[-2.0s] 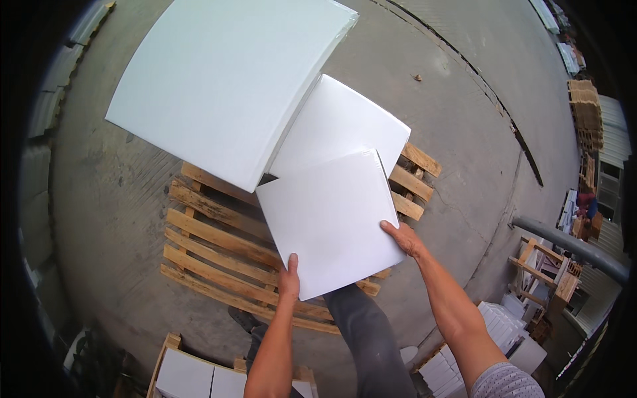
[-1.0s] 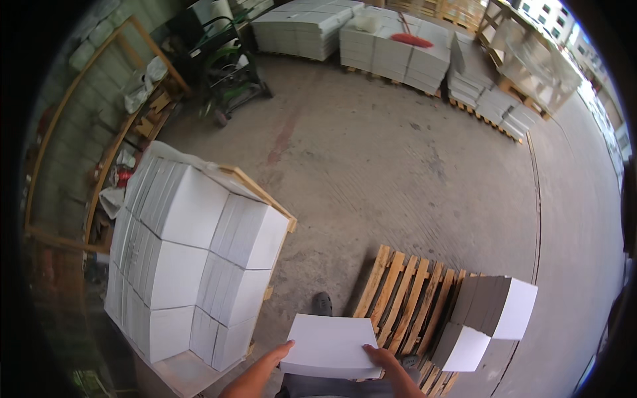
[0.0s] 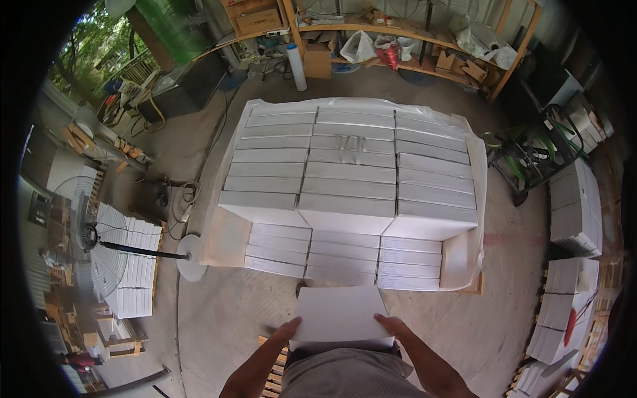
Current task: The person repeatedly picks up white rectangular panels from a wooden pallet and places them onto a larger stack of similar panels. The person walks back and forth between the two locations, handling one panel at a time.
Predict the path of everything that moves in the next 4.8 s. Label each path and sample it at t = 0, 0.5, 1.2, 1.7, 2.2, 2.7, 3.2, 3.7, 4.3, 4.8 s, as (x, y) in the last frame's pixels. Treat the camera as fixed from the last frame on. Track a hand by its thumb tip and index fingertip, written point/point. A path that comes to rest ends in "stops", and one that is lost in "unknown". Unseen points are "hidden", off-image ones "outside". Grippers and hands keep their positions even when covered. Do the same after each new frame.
flat white square boxed panel: (340, 316) (290, 278) (266, 250) (263, 245) (266, 227) (267, 219) stops
left hand: (301, 316)/(298, 328) (254, 277)/(255, 292) (230, 255)/(235, 263) (222, 243)/(228, 247) (222, 220)/(231, 223) (237, 235)/(244, 239) (258, 275)/(256, 278) (298, 263)/(295, 260) (334, 299)/(332, 294) (361, 338)/(360, 332)
right hand: (377, 317)/(381, 324) (321, 280)/(331, 293) (297, 248)/(308, 262) (311, 240)/(304, 251) (309, 229)/(305, 233) (332, 288)/(329, 297) (354, 327)/(348, 330) (298, 378)/(299, 375) (267, 382)/(266, 377) (270, 393)/(269, 385)

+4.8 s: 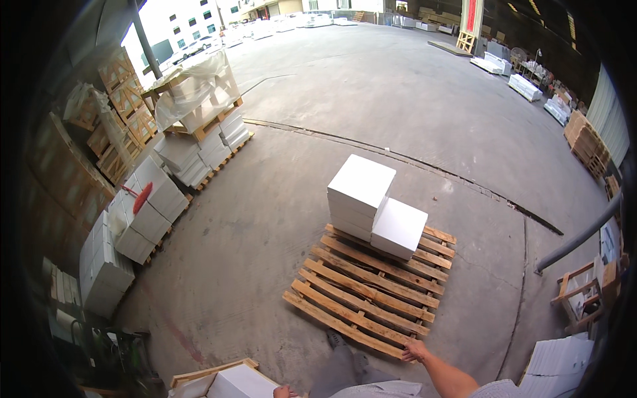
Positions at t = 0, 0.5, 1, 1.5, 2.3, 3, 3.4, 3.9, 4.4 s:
flat white square boxed panel: (400, 225) (400, 225) (400, 225) (400, 225) (398, 244) (392, 305) (347, 340) (281, 377) outside
left hand: (287, 386)/(289, 387) (292, 330)/(293, 334) (324, 315)/(324, 319) (393, 256)/(393, 266) (388, 258)/(387, 267) (368, 322)/(375, 330) (338, 366)/(350, 369) outside/(306, 391) outside
right hand: (407, 345)/(406, 350) (422, 341)/(420, 347) (448, 313)/(447, 322) (424, 222)/(429, 221) (419, 236)/(425, 243) (410, 293)/(420, 299) (365, 313)/(382, 313) (275, 343)/(290, 337) (252, 376)/(261, 364)

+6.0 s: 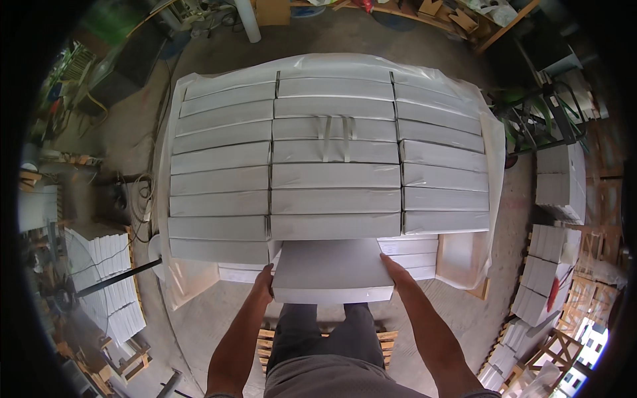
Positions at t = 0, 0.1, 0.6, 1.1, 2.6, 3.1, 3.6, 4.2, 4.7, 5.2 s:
flat white square boxed panel: (330, 270) (335, 261) (327, 243) stops
left hand: (276, 265)/(284, 267) (271, 259)/(278, 257) (281, 256)/(287, 255) (296, 301)/(296, 301) (367, 343)/(363, 336) (384, 353)/(380, 347) (367, 380)/(363, 375) (313, 394)/(309, 387) (318, 394)/(311, 386) (319, 387)/(314, 379)
right hand: (382, 253)/(373, 261) (395, 240)/(380, 246) (392, 255)/(379, 264) (408, 322)/(401, 326) (288, 394)/(283, 387) outside/(272, 391) (251, 397)/(245, 390) outside outside outside

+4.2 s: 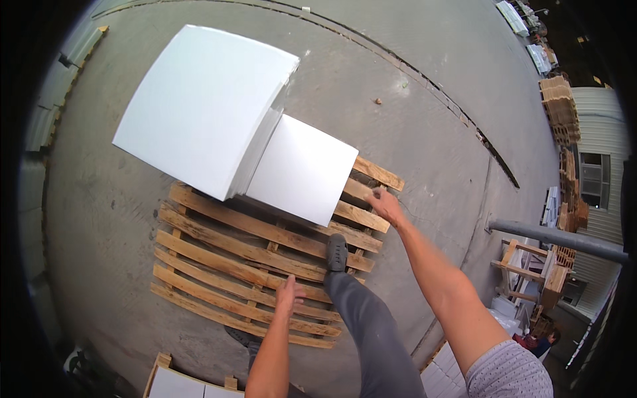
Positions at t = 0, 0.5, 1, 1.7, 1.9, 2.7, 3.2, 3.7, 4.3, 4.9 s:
flat white square boxed panel: (302, 168) (295, 173) (303, 215) (287, 352) outside outside outside outside outside outside
left hand: (293, 276)/(296, 283) (299, 207)/(306, 216) (284, 248)/(287, 252) (269, 360)/(283, 359) outside outside outside outside outside outside
right hand: (366, 197)/(376, 191) (332, 146)/(348, 146) (340, 201)/(344, 207) (320, 322)/(340, 319) (297, 366)/(320, 356) outside outside outside outside outside

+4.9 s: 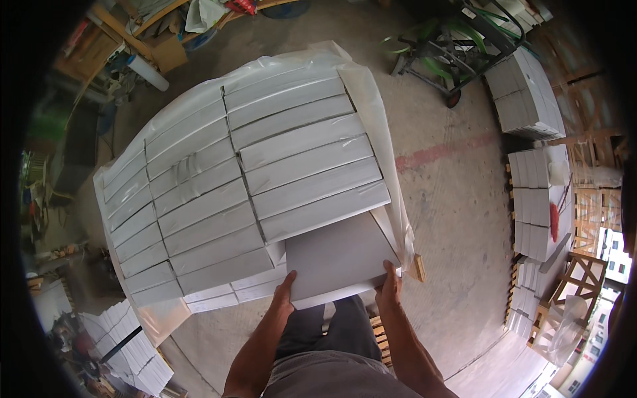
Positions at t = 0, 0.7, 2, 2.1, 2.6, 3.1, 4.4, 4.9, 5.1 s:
flat white square boxed panel: (339, 260) (332, 237) (334, 204) stops
left hand: (293, 273)/(300, 274) (276, 264)/(284, 256) (348, 307)/(342, 303) (359, 318)/(353, 313) (404, 345)/(398, 339) (370, 365)/(362, 364) outside stops
right hand: (388, 264)/(388, 259) (358, 223)/(352, 230) (350, 380)/(342, 380) (338, 385)/(331, 383) outside/(305, 395) outside outside outside/(330, 397) (330, 396)/(325, 392)

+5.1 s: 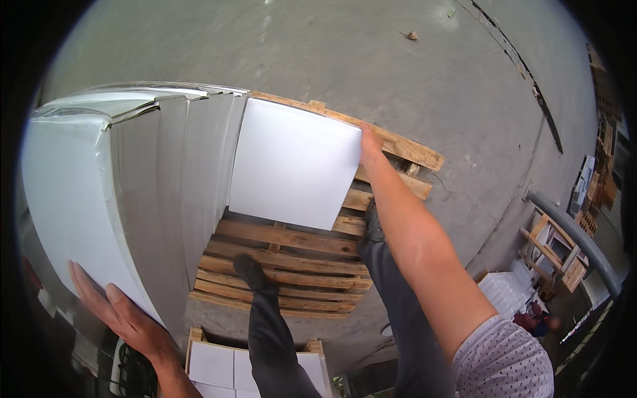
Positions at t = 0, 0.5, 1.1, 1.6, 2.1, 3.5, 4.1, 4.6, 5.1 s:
flat white square boxed panel: (294, 164) (296, 171) (293, 240) (294, 241) (278, 291) outside outside outside outside
left hand: (109, 289)/(77, 263) (112, 290)/(76, 264) (248, 367)/(241, 354) (248, 276)/(259, 270) (241, 301)/(258, 295) outside outside outside outside
right hand: (365, 125)/(366, 135) (373, 143)/(366, 147) (367, 260)/(353, 265) (351, 240)/(349, 244) (345, 266)/(343, 262) outside outside outside outside

